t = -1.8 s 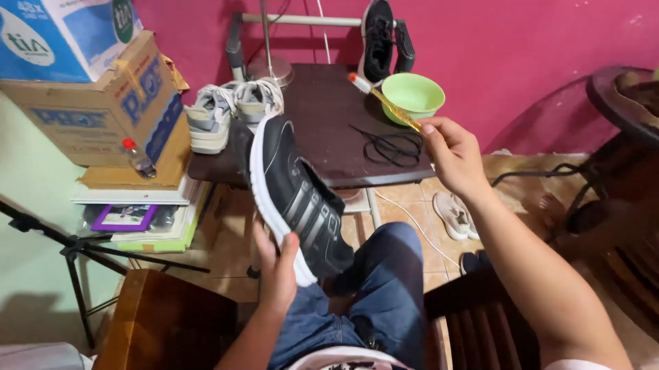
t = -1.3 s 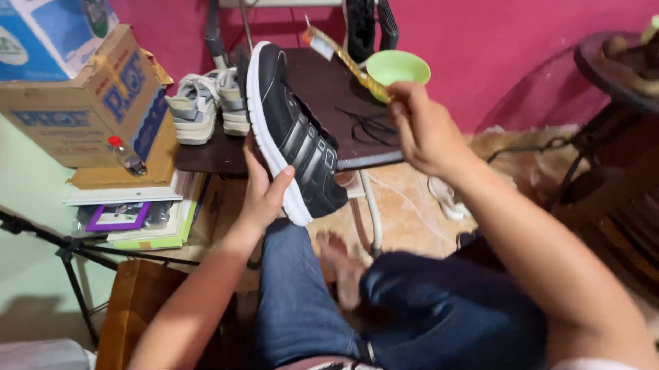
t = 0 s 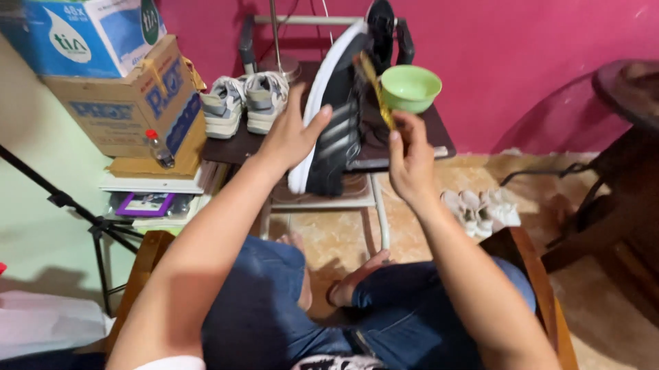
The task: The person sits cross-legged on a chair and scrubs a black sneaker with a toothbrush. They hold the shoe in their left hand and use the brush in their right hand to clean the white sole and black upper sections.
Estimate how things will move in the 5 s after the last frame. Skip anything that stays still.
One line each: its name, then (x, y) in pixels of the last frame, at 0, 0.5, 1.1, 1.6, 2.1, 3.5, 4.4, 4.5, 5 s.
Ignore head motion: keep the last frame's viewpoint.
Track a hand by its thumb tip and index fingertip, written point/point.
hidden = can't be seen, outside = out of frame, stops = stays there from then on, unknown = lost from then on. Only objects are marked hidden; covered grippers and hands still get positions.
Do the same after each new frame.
black sneaker with white sole: (334, 113) (319, 148) (325, 156) (329, 158) (325, 158) (326, 161) (330, 166) stops
yellow toothbrush: (379, 95) (361, 123) (369, 123) (365, 133) (366, 138) (374, 126) (372, 122) (352, 140) (382, 119)
left hand: (329, 107)/(306, 82) (310, 143)/(286, 130) (317, 158)/(298, 136) (322, 164)/(301, 138) (327, 166)/(301, 140) (329, 168)/(305, 141) (321, 160)/(305, 139) (319, 158)/(303, 140) (322, 164)/(302, 140)
right hand: (399, 133)/(397, 112) (383, 154)/(376, 134) (389, 155)/(381, 134) (392, 160)/(378, 141) (395, 164)/(379, 145) (402, 158)/(390, 138) (393, 156)/(384, 134) (378, 164)/(365, 147) (404, 153)/(395, 132)

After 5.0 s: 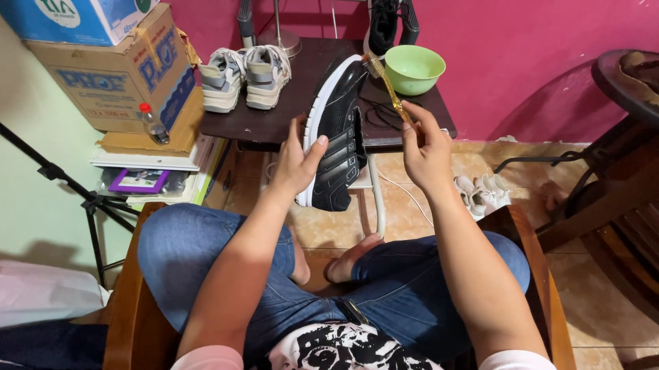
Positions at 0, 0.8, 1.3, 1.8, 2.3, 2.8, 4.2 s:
yellow toothbrush: (390, 90) (373, 113) (375, 106) (371, 114) (367, 115) (373, 105) (371, 106)
left hand: (327, 136)/(305, 112) (333, 137)/(307, 112) (334, 138)/(308, 116) (333, 137)/(309, 119) (331, 134)/(306, 118) (333, 137)/(308, 120) (312, 138)/(306, 124)
right hand: (410, 127)/(402, 104) (399, 139)/(386, 117) (397, 137)/(386, 115) (399, 139)/(385, 121) (394, 142)/(378, 122) (399, 137)/(385, 112) (394, 132)/(383, 113)

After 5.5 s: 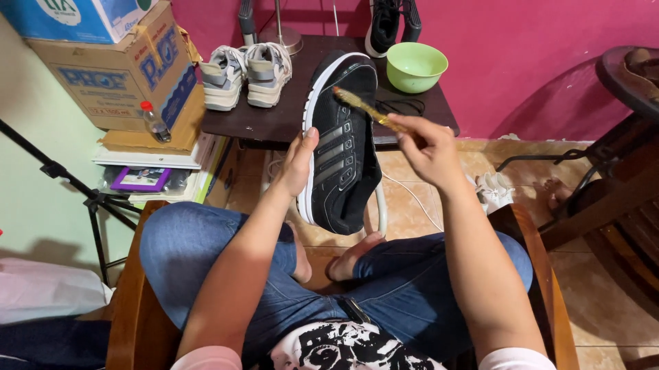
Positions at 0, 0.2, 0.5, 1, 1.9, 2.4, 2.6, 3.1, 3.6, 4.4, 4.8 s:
black sneaker with white sole: (341, 142) (341, 141) (339, 140) (338, 139) (333, 141) (331, 140) (329, 141) (331, 140) (335, 143) (332, 135) (331, 132)
yellow toothbrush: (372, 112) (379, 111) (378, 113) (380, 105) (375, 108) (367, 116) (353, 130) (370, 109) (377, 105) (366, 117) (380, 107)
left hand: (312, 135)/(313, 127) (314, 134)/(314, 123) (313, 135)/(313, 123) (326, 123)/(308, 112) (348, 158)/(311, 119) (345, 154)/(307, 120) (344, 152)/(306, 121) (345, 147)/(306, 120) (346, 147)/(313, 121) (332, 141)/(318, 112) (332, 144)/(313, 114)
right hand: (399, 134)/(388, 119) (405, 133)/(394, 117) (404, 135)/(392, 118) (406, 135)/(395, 115) (400, 137)/(389, 117) (396, 140)/(382, 120) (385, 149)/(370, 135) (395, 138)/(382, 117) (402, 131)/(390, 112) (393, 140)/(382, 124) (405, 134)/(395, 119)

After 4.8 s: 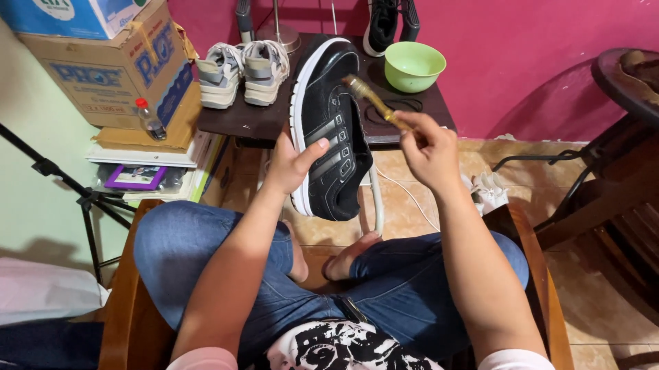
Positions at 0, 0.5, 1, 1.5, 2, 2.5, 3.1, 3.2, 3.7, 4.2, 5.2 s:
black sneaker with white sole: (329, 131) (328, 130) (326, 133) (329, 140) (325, 142) (323, 145) (321, 144) (324, 143) stops
yellow toothbrush: (379, 106) (377, 106) (358, 123) (350, 129) (364, 119) (365, 114) (358, 117) (362, 115) (352, 127) (361, 117) (350, 131)
left hand: (331, 143)/(312, 112) (329, 141)/(307, 108) (334, 137)/(296, 113) (337, 144)/(297, 123) stops
right hand: (404, 133)/(394, 118) (402, 133)/(392, 118) (386, 142)/(373, 124) (381, 148)/(367, 132) (388, 142)/(375, 122) (389, 139)/(376, 118) (386, 142)/(372, 121) (387, 142)/(373, 121) (381, 150)/(364, 131) (381, 143)/(370, 122) (377, 147)/(366, 133)

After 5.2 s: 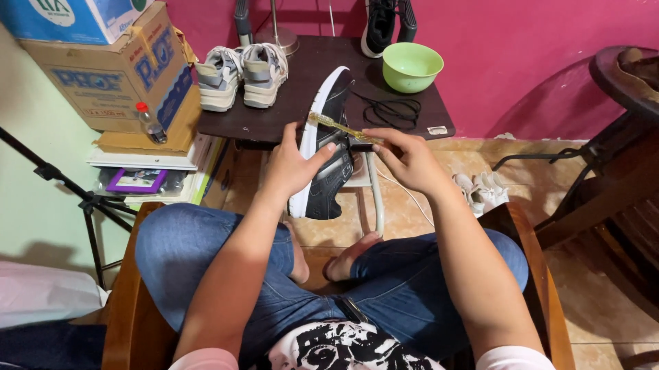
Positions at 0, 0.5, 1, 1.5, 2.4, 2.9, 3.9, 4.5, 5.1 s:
black sneaker with white sole: (324, 144) (324, 134) (341, 119) (344, 128) (346, 122) (346, 120) (340, 120) (337, 128) (337, 134)
yellow toothbrush: (348, 132) (367, 109) (382, 102) (365, 130) (386, 102) (391, 106) (393, 104) (380, 107) (376, 103)
left hand: (336, 147)/(299, 124) (325, 133)/(282, 125) (350, 156)/(306, 116) (350, 164)/(319, 111) (352, 165)/(317, 113) (347, 163)/(312, 110) (347, 161)/(315, 107) (345, 162)/(315, 114) (349, 161)/(315, 117)
right hand: (375, 147)/(364, 133) (346, 164)/(363, 155) (363, 148)/(382, 140) (382, 143)/(376, 131) (402, 122)/(395, 109) (404, 125)/(401, 112) (406, 123)/(404, 109) (394, 126)/(391, 113) (394, 127)/(389, 114)

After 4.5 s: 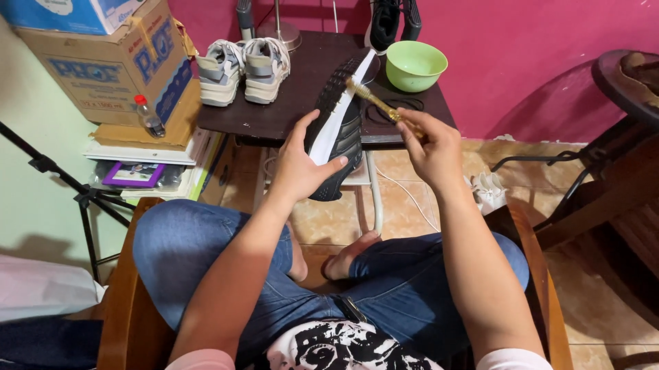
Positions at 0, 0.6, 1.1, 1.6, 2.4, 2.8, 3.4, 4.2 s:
black sneaker with white sole: (339, 125) (339, 131) (347, 128) (352, 125) (344, 121) (341, 118) (334, 119) (337, 114)
yellow toothbrush: (383, 106) (379, 102) (384, 112) (389, 111) (389, 120) (390, 114) (362, 122) (376, 101)
left hand: (347, 161)/(317, 111) (351, 160)/(317, 114) (348, 160)/(317, 117) (348, 163)/(325, 113) (344, 161)/(317, 110) (343, 157)/(310, 109) (344, 152)/(309, 105) (345, 148)/(303, 109)
right hand: (397, 125)/(395, 112) (396, 127)/(392, 113) (395, 129)/(394, 116) (403, 129)/(404, 114) (405, 139)/(405, 126) (403, 131)/(404, 120) (379, 140)/(376, 126) (394, 128)/(391, 119)

